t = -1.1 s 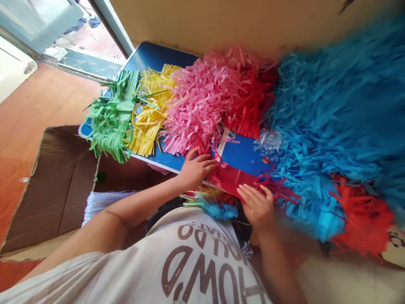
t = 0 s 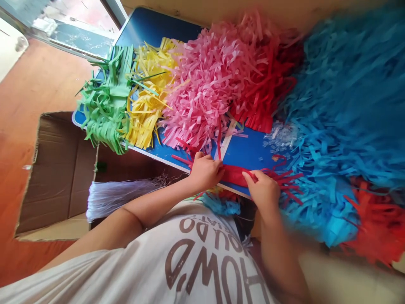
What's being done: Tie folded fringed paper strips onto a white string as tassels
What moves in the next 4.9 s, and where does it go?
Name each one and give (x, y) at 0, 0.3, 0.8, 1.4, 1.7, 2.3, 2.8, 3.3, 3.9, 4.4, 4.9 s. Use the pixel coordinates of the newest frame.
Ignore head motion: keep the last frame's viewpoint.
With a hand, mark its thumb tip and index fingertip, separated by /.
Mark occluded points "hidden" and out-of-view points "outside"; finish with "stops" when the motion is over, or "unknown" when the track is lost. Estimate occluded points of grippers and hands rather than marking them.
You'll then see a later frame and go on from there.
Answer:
left hand: (222, 169)/(217, 170) (224, 166)/(216, 171) (224, 166)/(217, 170) (228, 178)/(228, 176) (226, 170)/(224, 171) (224, 165)/(219, 166) (226, 164)/(228, 161) (231, 171)/(227, 169) (222, 165)/(221, 166) (226, 162)/(219, 163) (228, 163)/(226, 161)
right hand: (246, 171)/(248, 176) (244, 170)/(249, 175) (244, 170)/(249, 174) (244, 181)/(242, 182) (240, 180)/(240, 175) (246, 167)/(250, 175) (249, 168)/(249, 168) (245, 172)/(244, 176) (253, 176)/(253, 180) (253, 173)/(256, 180) (253, 170)/(260, 176)

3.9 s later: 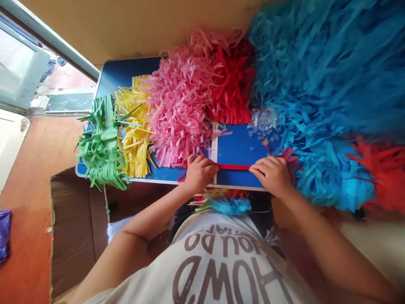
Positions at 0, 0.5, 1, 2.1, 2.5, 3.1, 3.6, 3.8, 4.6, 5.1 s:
red fringed paper strip: (234, 167) (235, 166) (236, 166) (237, 167) (237, 167) (238, 166) (236, 198) (233, 206) (234, 189) (235, 185)
left hand: (218, 168)/(218, 169) (221, 163)/(216, 166) (223, 164)/(222, 162) (224, 168)/(224, 167) (224, 165)/(220, 166) (234, 171)/(234, 167) (228, 191)/(237, 191) (228, 192)/(236, 189) (236, 194)/(238, 190) (241, 194)/(235, 186)
right hand: (251, 168)/(253, 171) (251, 165)/(256, 171) (250, 162)/(258, 165) (251, 166)/(251, 169) (252, 165)/(255, 168) (243, 165)/(245, 168) (238, 193)/(236, 199) (236, 190)/(229, 190) (240, 183)/(244, 185) (246, 187)/(253, 188)

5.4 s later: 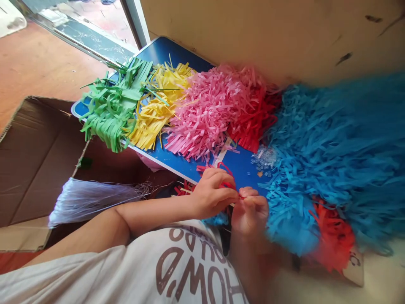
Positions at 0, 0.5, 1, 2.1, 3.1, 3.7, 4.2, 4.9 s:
red fringed paper strip: (237, 194) (230, 197) (205, 194) (221, 197) (221, 197) (226, 200) (205, 217) (197, 205)
white string: hidden hidden hidden hidden (232, 197) (230, 229) (242, 238) (270, 243)
left hand: (239, 200)/(237, 197) (236, 196)/(231, 197) (231, 175)/(226, 180) (230, 195)/(232, 191) (236, 197)/(234, 195) (237, 211)/(231, 209) (235, 239)/(232, 241) (216, 216)/(213, 221)
right hand: (246, 199)/(247, 207) (250, 190)/(247, 193) (240, 179)/(238, 178) (234, 191)/(233, 191) (238, 197)/(235, 195) (243, 230)/(236, 239) (280, 259)/(265, 255) outside

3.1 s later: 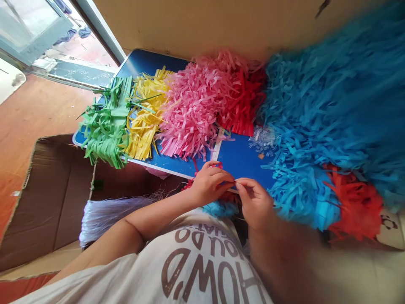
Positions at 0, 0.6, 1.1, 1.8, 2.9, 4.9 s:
red fringed paper strip: (220, 187) (227, 189) (212, 209) (204, 200) (212, 197) (195, 196)
white string: (233, 185) (239, 216) (252, 221) (279, 221) (236, 186) (140, 199)
left hand: (235, 184)/(233, 183) (239, 197)/(235, 196) (246, 225)/(244, 227) (225, 206)/(224, 212) (227, 180)/(224, 181) (184, 87)/(189, 86)
right hand: (238, 183)/(234, 183) (257, 215)/(252, 226) (295, 236)/(280, 235) outside (238, 193)/(233, 191) (190, 148)/(190, 136)

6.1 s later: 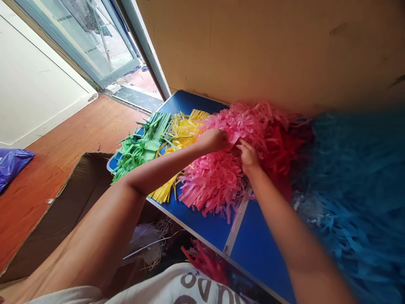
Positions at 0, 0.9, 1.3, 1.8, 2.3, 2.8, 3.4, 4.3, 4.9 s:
pink fringed paper strip: (234, 138) (234, 137) (234, 139) (231, 139) (235, 139) (236, 138) (234, 138) (219, 127) (216, 124)
left hand: (227, 143)/(224, 142) (232, 137)/(229, 137) (227, 137)/(228, 137) (218, 139)/(219, 140) (233, 141)/(230, 140) (229, 135)/(228, 137) (230, 136)/(228, 138) (215, 129)/(218, 132) (211, 104)/(219, 109)
right hand: (236, 144)/(233, 138) (234, 143)/(231, 142) (232, 144)/(231, 145) (233, 146)/(231, 148) (232, 146)/(231, 147) (235, 141)/(233, 150) (229, 143)/(225, 140) (221, 149)/(216, 146) (216, 148)/(214, 150)

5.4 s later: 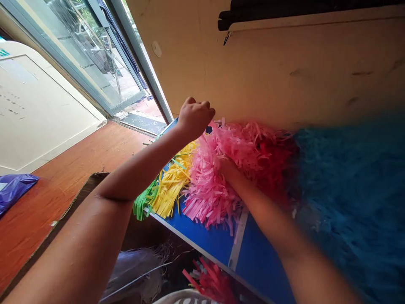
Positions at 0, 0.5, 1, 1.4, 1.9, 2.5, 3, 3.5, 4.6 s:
pink fringed paper strip: (212, 135) (186, 80) (218, 166) (223, 175) (219, 181) (219, 186) (218, 185) (217, 186) (214, 190)
left hand: (207, 115)/(210, 119) (172, 66)/(170, 73) (215, 173)/(214, 176) (229, 188)/(223, 184) (218, 194)/(219, 191) (223, 207)/(220, 204) (218, 206)/(217, 206) (217, 198)/(218, 199) (213, 185)/(210, 184)
right hand: (209, 163)/(211, 161) (218, 160)/(216, 159) (223, 177)/(218, 172) (226, 189)/(223, 180) (226, 192)/(229, 193) (220, 194)/(228, 198) (220, 195)/(226, 196) (218, 196)/(226, 196) (208, 195)/(218, 197)

